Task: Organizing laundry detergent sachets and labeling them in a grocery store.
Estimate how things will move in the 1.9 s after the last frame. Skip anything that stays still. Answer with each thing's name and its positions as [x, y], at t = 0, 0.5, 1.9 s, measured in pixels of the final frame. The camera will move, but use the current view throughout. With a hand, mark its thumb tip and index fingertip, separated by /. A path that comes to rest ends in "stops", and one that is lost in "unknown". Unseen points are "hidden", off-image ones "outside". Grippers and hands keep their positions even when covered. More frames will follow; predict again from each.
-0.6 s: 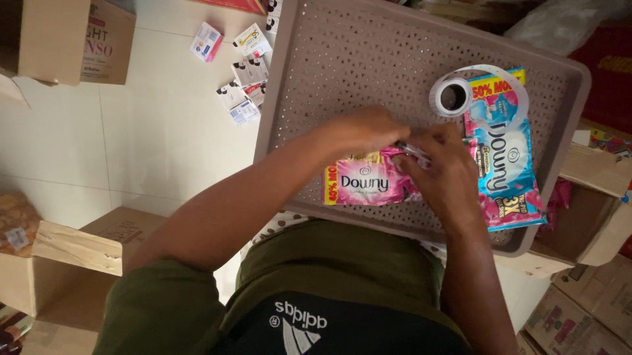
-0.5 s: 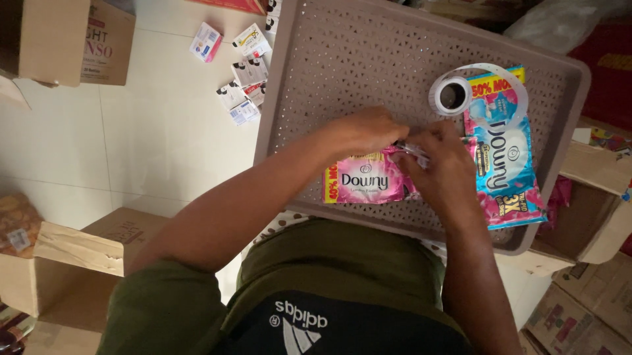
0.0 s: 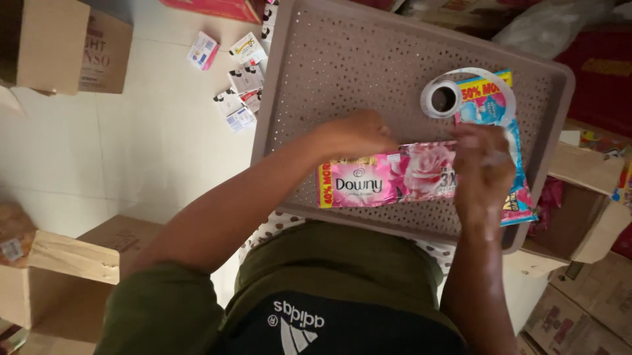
clear ballpoint pen with black cap: [431, 173] [456, 193] [453, 191]
left hand: [393, 144]/[376, 150] [383, 162]/[381, 158] [388, 160]/[385, 157]
right hand: [447, 144]/[448, 132] [416, 159]/[426, 164] [413, 154]/[419, 166]

